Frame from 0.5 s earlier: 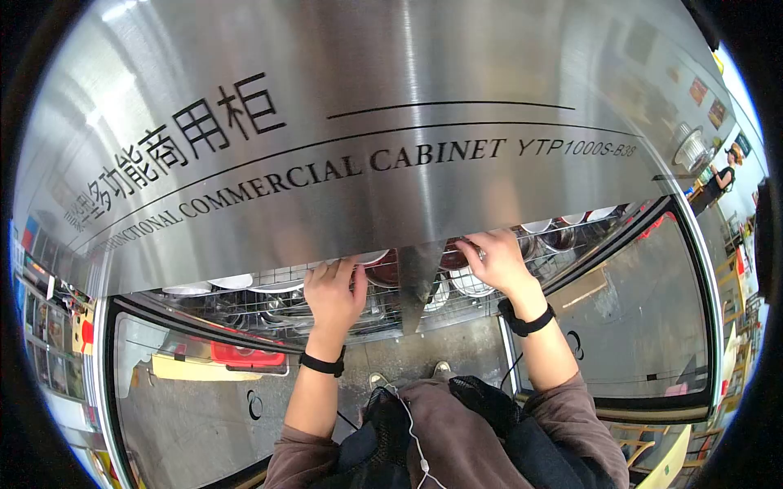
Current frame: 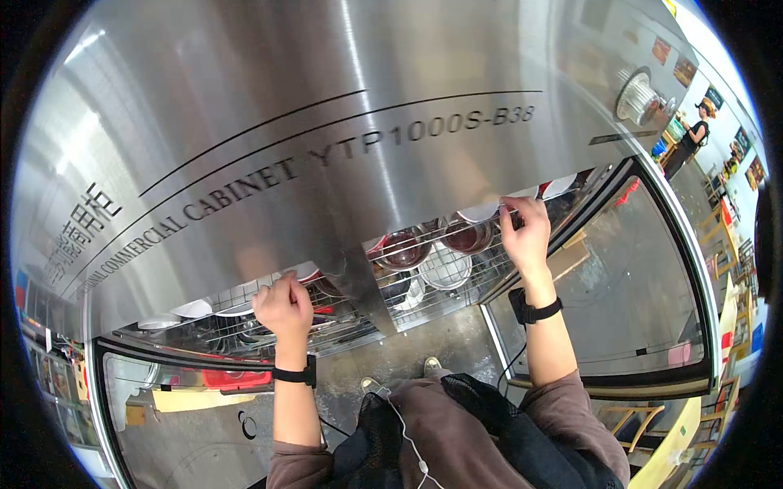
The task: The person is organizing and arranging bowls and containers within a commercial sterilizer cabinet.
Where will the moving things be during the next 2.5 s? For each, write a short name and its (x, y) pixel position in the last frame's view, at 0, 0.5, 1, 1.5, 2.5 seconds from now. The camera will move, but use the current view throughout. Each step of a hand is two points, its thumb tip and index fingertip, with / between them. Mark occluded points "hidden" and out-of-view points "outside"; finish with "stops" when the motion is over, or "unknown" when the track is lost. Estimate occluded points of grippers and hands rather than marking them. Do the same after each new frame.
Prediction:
red bowl with white interior: (521, 196) (516, 190) (477, 209) (418, 228) (415, 219)
right hand: (505, 210)/(507, 203) (511, 198)/(511, 192) (497, 221)/(495, 216) (443, 237)/(431, 227) (553, 180)/(553, 179)

